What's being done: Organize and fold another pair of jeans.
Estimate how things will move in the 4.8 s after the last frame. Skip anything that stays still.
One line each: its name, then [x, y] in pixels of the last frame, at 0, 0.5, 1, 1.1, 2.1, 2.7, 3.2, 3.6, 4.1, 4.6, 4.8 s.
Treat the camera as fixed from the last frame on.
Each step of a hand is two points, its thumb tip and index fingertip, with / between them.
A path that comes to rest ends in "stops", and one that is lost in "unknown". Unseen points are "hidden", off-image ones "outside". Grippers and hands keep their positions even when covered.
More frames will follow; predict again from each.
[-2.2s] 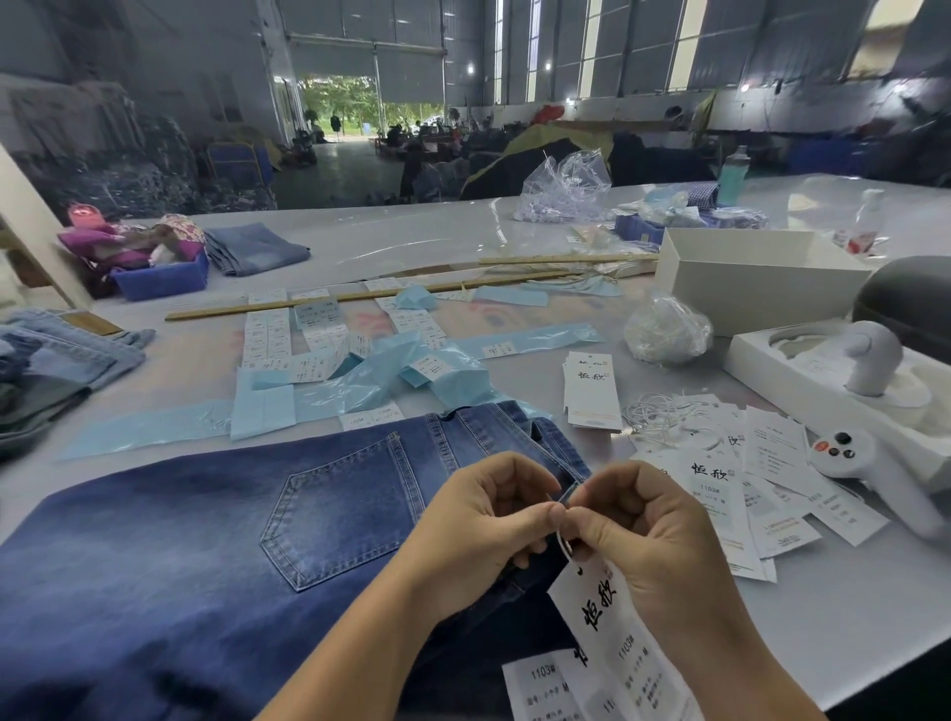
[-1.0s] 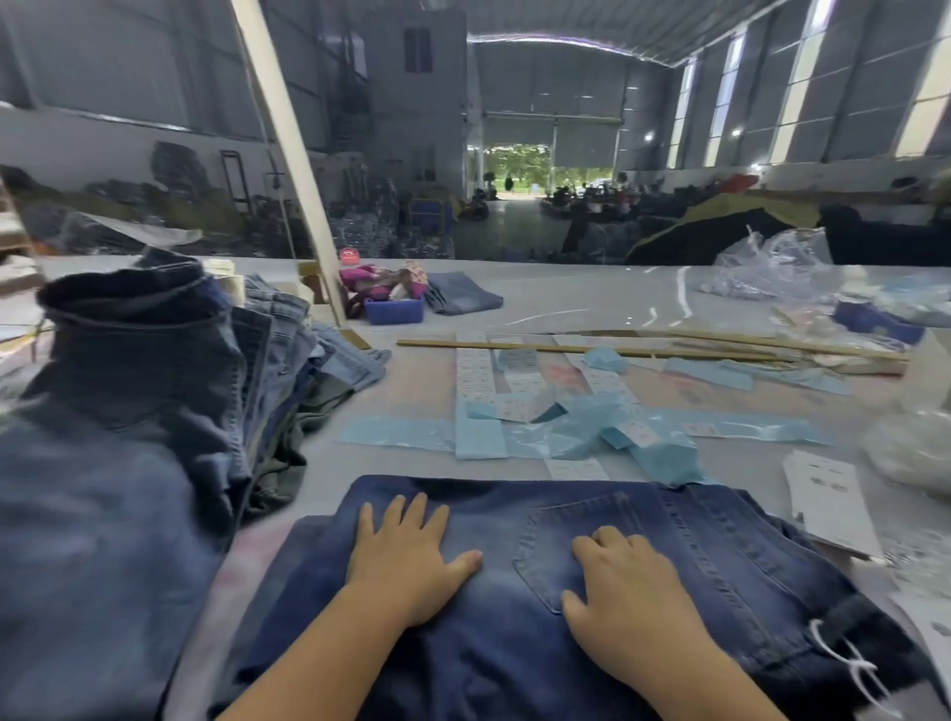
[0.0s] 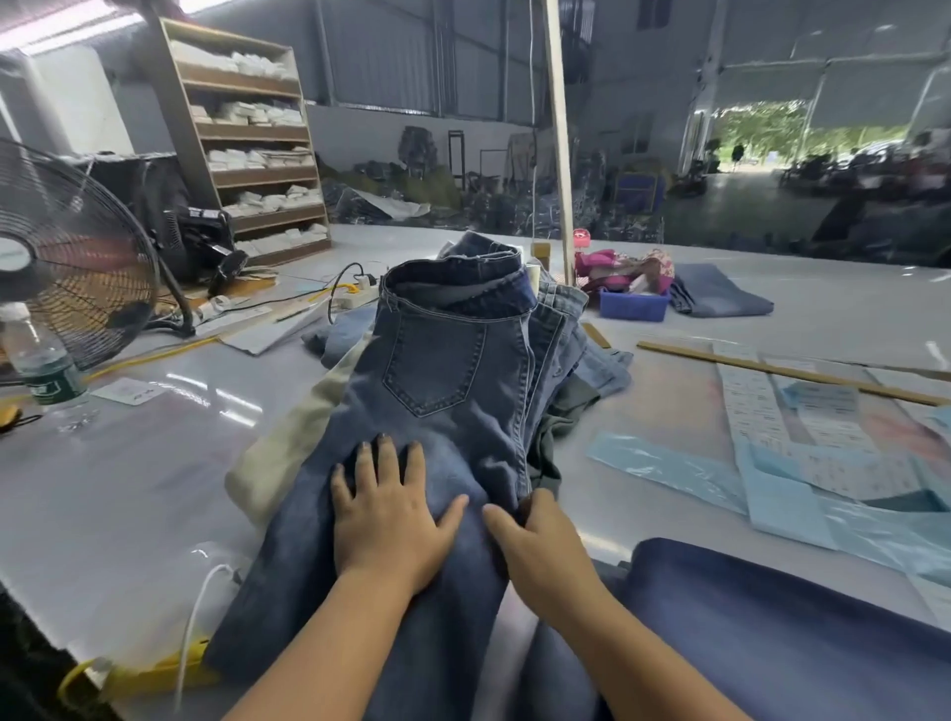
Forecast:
faded blue jeans: [416, 498] [434, 498] [456, 509] [474, 518] outside outside outside outside outside outside outside
left hand: [461, 494]/[408, 443] [435, 481]/[408, 467] [432, 438]/[428, 444] [445, 412]/[437, 417] outside outside/[779, 658] outside [825, 621]/[700, 613] outside/[880, 604] outside outside
right hand: [488, 508]/[509, 522] [489, 434]/[517, 412] [505, 447]/[503, 424] [529, 454]/[528, 427] unknown

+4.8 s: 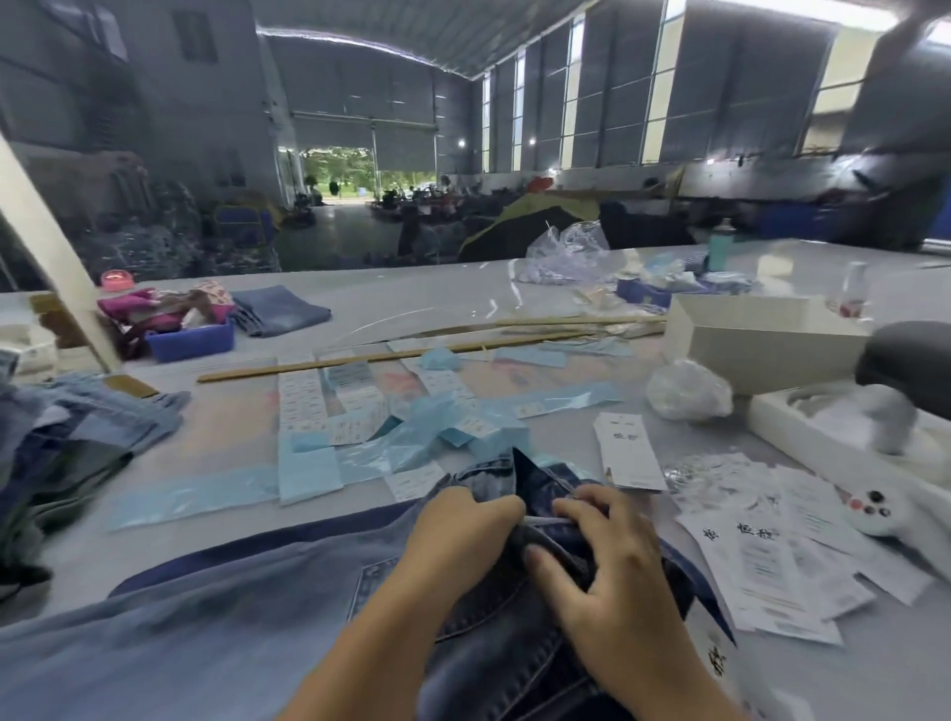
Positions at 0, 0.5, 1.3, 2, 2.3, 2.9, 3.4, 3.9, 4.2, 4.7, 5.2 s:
faded blue jeans: [305, 624] [298, 654] [295, 656] [346, 608] [336, 623] [317, 633] [333, 682] [318, 691] [348, 717] outside [316, 712]
left hand: [517, 510]/[495, 531] [519, 542]/[497, 537] [487, 573]/[489, 555] [533, 536]/[516, 548] [533, 521]/[502, 566] [524, 518]/[481, 483] [386, 476]/[422, 484] [361, 465]/[376, 507] [464, 495]/[426, 428] [434, 568]/[409, 582] [383, 526]/[406, 543]
right hand: [528, 547]/[543, 500] [493, 612]/[515, 520] [499, 529]/[500, 533] [547, 495]/[520, 498] [546, 500]/[518, 498] [529, 512]/[515, 519] [466, 500]/[454, 507] [492, 516]/[501, 462] [440, 571]/[445, 499] [415, 545]/[447, 574] [529, 546]/[548, 572]

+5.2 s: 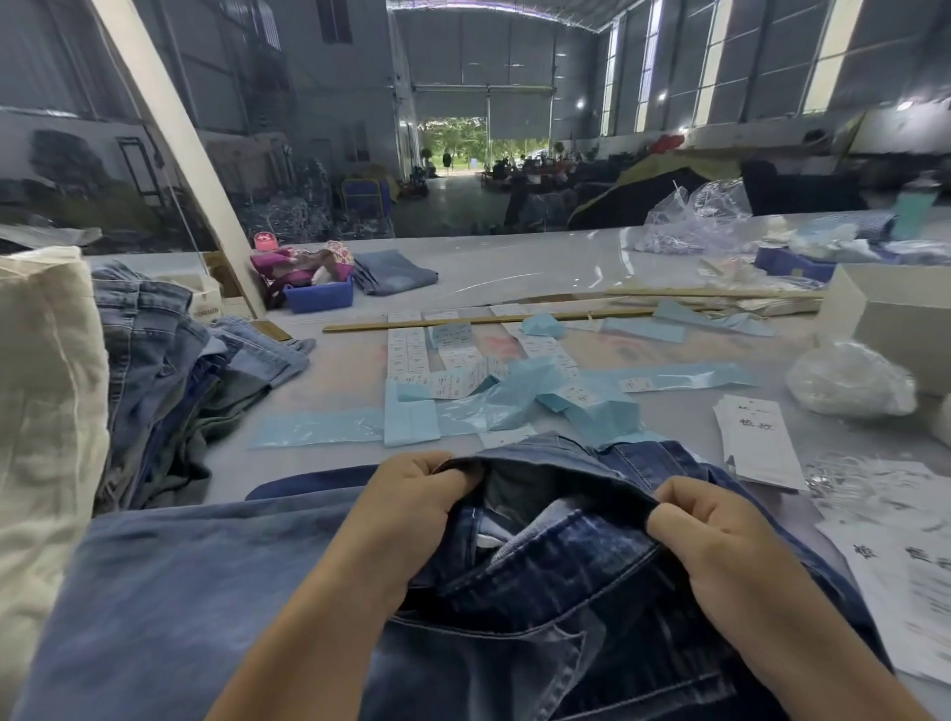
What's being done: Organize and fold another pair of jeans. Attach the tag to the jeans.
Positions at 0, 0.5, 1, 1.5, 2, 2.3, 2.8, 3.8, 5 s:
faded blue jeans: [409, 632] [406, 625] [412, 623] [437, 635] [389, 673] [387, 674] [394, 663] [300, 526] [514, 510]
left hand: [480, 473]/[502, 493] [486, 403]/[494, 436] [527, 409]/[536, 425] [558, 410]/[556, 453] [509, 488]/[496, 519] [537, 424]/[511, 460] [491, 393]/[465, 396] [533, 432]/[534, 446] [505, 466]/[499, 447]
right hand: [637, 519]/[659, 549] [619, 573]/[598, 501] [561, 599]/[572, 494] [632, 530]/[617, 499] [575, 569]/[602, 463] [607, 586]/[580, 492] [520, 649]/[510, 586] [474, 377]/[471, 377] [540, 446]/[543, 441]

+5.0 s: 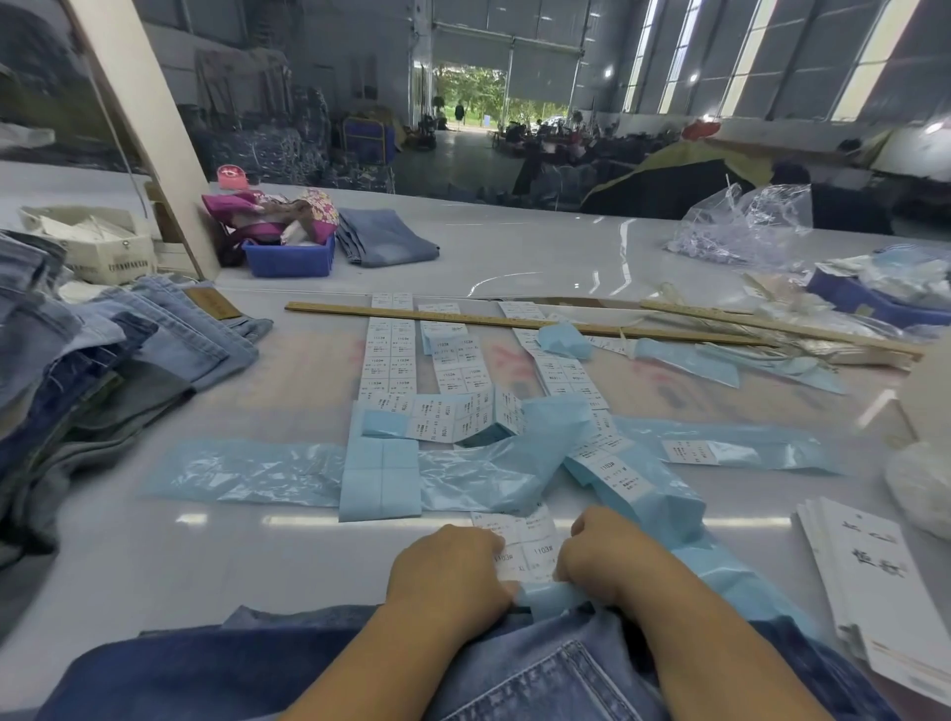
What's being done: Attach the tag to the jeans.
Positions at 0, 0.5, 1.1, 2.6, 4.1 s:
sticker sheet with blue backing: [523, 553] [531, 552] [526, 534] [526, 561] [509, 520]
left hand: [512, 580]/[503, 536] [542, 582]/[530, 540] [496, 515]/[493, 505] [529, 514]/[526, 527] outside
right hand: [567, 558]/[568, 541] [552, 586]/[563, 552] [549, 562]/[547, 542] [526, 530]/[522, 515] outside

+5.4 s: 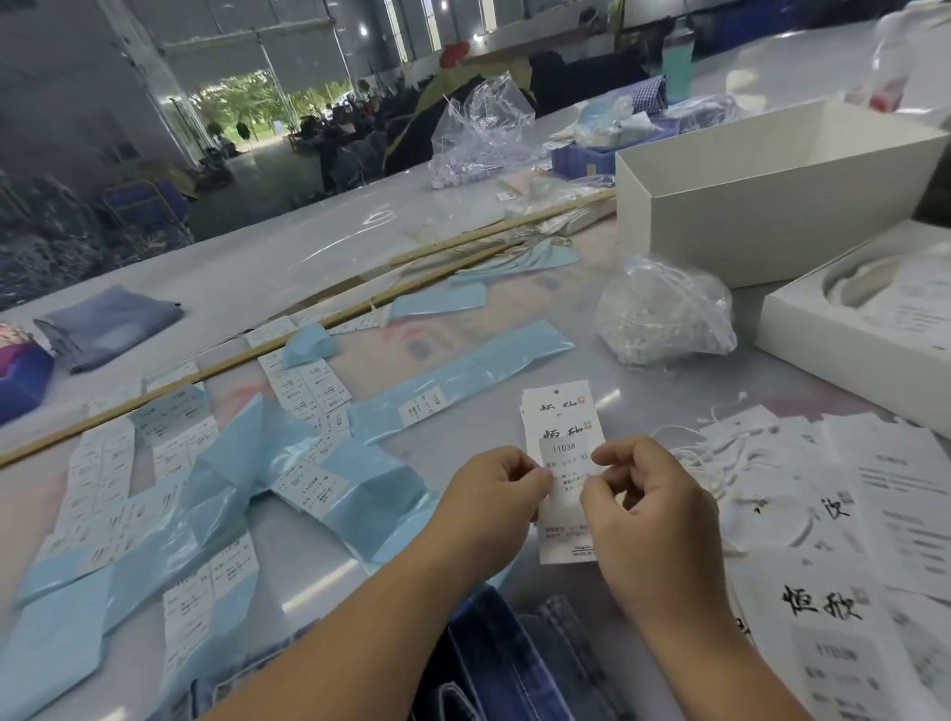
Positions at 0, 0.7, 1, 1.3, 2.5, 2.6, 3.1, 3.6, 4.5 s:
white hang tag with size sticker: [569, 488] [570, 470] [571, 464] [574, 479] [568, 468] [570, 470] [591, 441] [525, 447] [530, 498]
small size sticker: hidden hidden hidden hidden [589, 449] [588, 451] [613, 424] hidden hidden
left hand: [545, 466]/[548, 492] [562, 476]/[535, 494] [544, 475]/[557, 447] [538, 472]/[529, 478] [542, 457]/[540, 454] [546, 467]/[542, 452] [540, 474]/[541, 459] [522, 425]/[538, 413] [551, 438]/[551, 434]
right hand: [595, 480]/[591, 465] [586, 496]/[576, 501] [564, 506]/[554, 481] [565, 490]/[610, 479] [613, 479]/[617, 513] [609, 478]/[617, 517] [638, 444]/[642, 486] [668, 422]/[667, 427] [655, 518]/[653, 526]

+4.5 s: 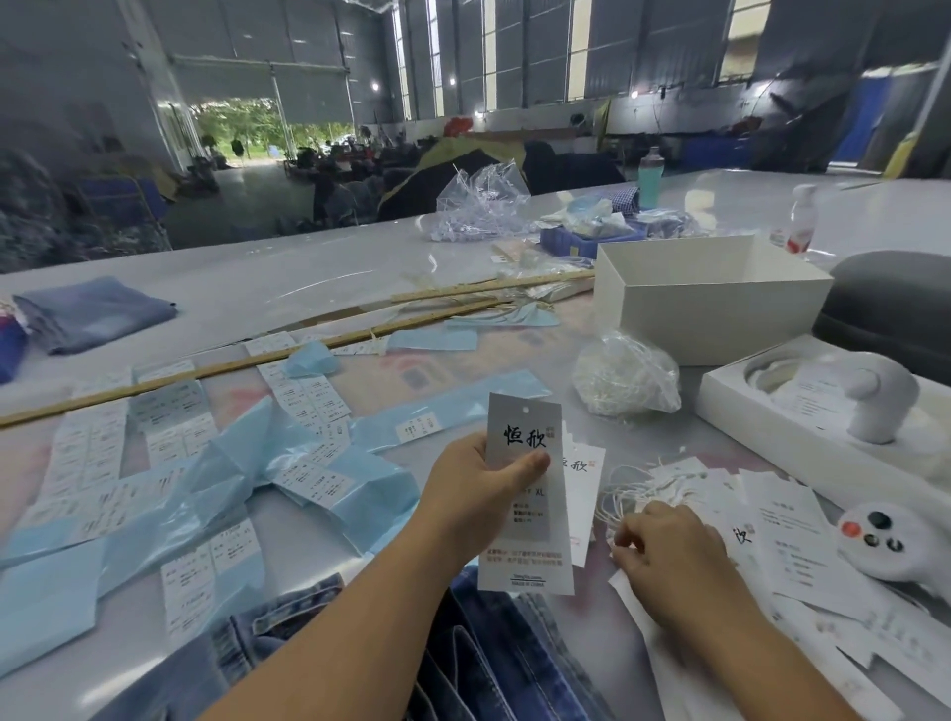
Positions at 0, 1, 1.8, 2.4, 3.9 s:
white hang tag with size sticker: [526, 495] [583, 594] [562, 516] [539, 623] outside
white tag string: hidden hidden [675, 523] [568, 541] outside
left hand: [545, 452]/[543, 451] [576, 500]/[592, 505] [535, 453]/[531, 465] [558, 545]/[541, 545] outside
right hand: [611, 534]/[608, 541] [584, 495]/[590, 496] [653, 514]/[638, 519] [550, 481]/[504, 505] outside

